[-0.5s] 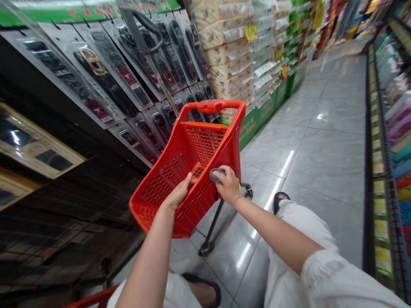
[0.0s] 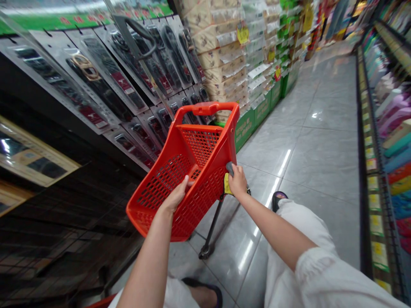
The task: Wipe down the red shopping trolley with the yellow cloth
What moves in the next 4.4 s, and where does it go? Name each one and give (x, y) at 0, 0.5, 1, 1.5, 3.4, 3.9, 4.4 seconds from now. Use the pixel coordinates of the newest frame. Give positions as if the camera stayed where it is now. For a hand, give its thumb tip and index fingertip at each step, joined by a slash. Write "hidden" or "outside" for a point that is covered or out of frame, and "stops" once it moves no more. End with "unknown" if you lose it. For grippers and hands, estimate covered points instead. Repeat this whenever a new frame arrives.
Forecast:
red shopping trolley: (188, 170) (188, 170) (188, 168) (188, 168) (196, 166) stops
yellow and grey cloth: (229, 177) (233, 159) (230, 156) (219, 168) hidden (235, 162) (230, 166)
left hand: (191, 176)/(202, 185) (191, 177)/(203, 187) (193, 174)/(205, 184) (196, 172)/(207, 182) (202, 176)/(209, 184) (209, 173)/(217, 182) (208, 172)/(215, 179)
right hand: (231, 175)/(229, 165) (229, 159)/(238, 150) (227, 158)/(233, 149) (217, 176)/(221, 163) unknown

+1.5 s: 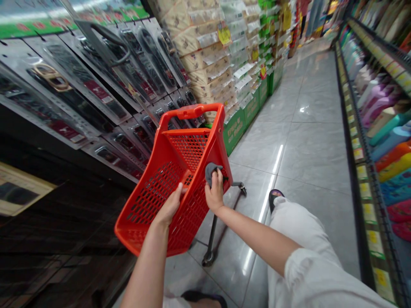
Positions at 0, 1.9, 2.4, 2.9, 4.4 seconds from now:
red shopping trolley: (177, 178) (185, 175) (184, 176) (185, 178) (185, 174)
yellow and grey cloth: (212, 174) hidden (228, 166) (223, 170) (211, 185)
left hand: (185, 182)/(199, 191) (193, 185)/(202, 192) (199, 182)/(209, 189) (198, 182)/(207, 186) (197, 177)/(205, 183)

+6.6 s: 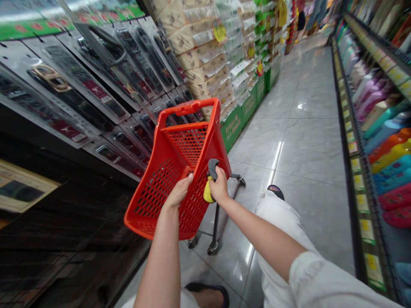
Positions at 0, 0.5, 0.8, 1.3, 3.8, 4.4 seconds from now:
yellow and grey cloth: (211, 178) (226, 160) (218, 162) (217, 172) (229, 172) (212, 169)
right hand: (212, 181)/(211, 168) (222, 165)/(227, 157) (216, 172)/(215, 163) (215, 180)/(212, 171) (227, 171)/(226, 166) (211, 181)/(206, 176)

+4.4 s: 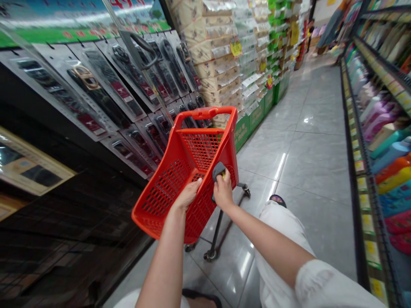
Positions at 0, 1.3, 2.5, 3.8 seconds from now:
red shopping trolley: (191, 173) (188, 173) (187, 175) (193, 181)
yellow and grey cloth: (219, 173) (203, 193) (212, 159) (187, 244)
left hand: (204, 180)/(211, 184) (193, 191)/(199, 194) (187, 202)/(188, 211) (169, 224)/(177, 226)
right hand: (217, 184)/(213, 179) (207, 207)/(200, 203) (216, 164)/(213, 160) (197, 255)/(187, 250)

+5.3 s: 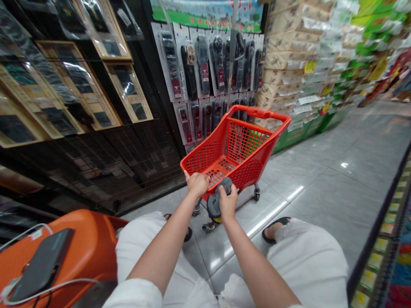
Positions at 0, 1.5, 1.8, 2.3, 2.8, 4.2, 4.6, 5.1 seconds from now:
red shopping trolley: (232, 154) (235, 151) (235, 152) (235, 152) hidden (240, 152) stops
yellow and grey cloth: (218, 198) (236, 179) (228, 203) (228, 207) (225, 204) (228, 213) (227, 210) (242, 196)
left hand: (209, 176)/(210, 183) (227, 175)/(218, 186) stops
right hand: (222, 186)/(224, 185) (232, 185)/(238, 175) (230, 198)/(231, 190) (228, 202)/(227, 197) (227, 200)/(227, 197) (238, 198)/(235, 197) (236, 195)/(234, 196) (249, 179)/(249, 179)

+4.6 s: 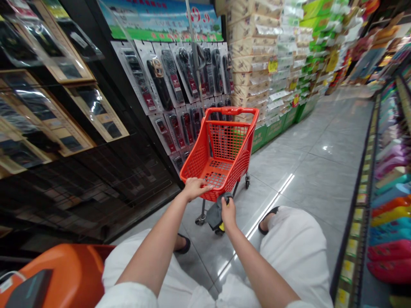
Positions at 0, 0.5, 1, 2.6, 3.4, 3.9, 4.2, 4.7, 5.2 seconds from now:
red shopping trolley: (220, 155) (221, 155) (222, 157) (219, 157) (223, 157) (227, 160) (227, 161) (217, 161) (216, 160)
yellow and grey cloth: (217, 214) (228, 197) (237, 195) (256, 197) (239, 207) (265, 196) (279, 190) (262, 194) (263, 188)
left hand: (214, 186)/(207, 191) (219, 185)/(213, 190) (222, 187)/(218, 191) (222, 192)/(212, 197) (231, 189)/(222, 195) (254, 203)/(245, 199) (254, 205)/(241, 202) (243, 203)/(234, 204) (240, 202)/(231, 203)
right hand: (224, 198)/(223, 199) (232, 180)/(233, 179) (237, 177)/(239, 178) (254, 180)/(252, 180) (249, 192)/(247, 189) unknown

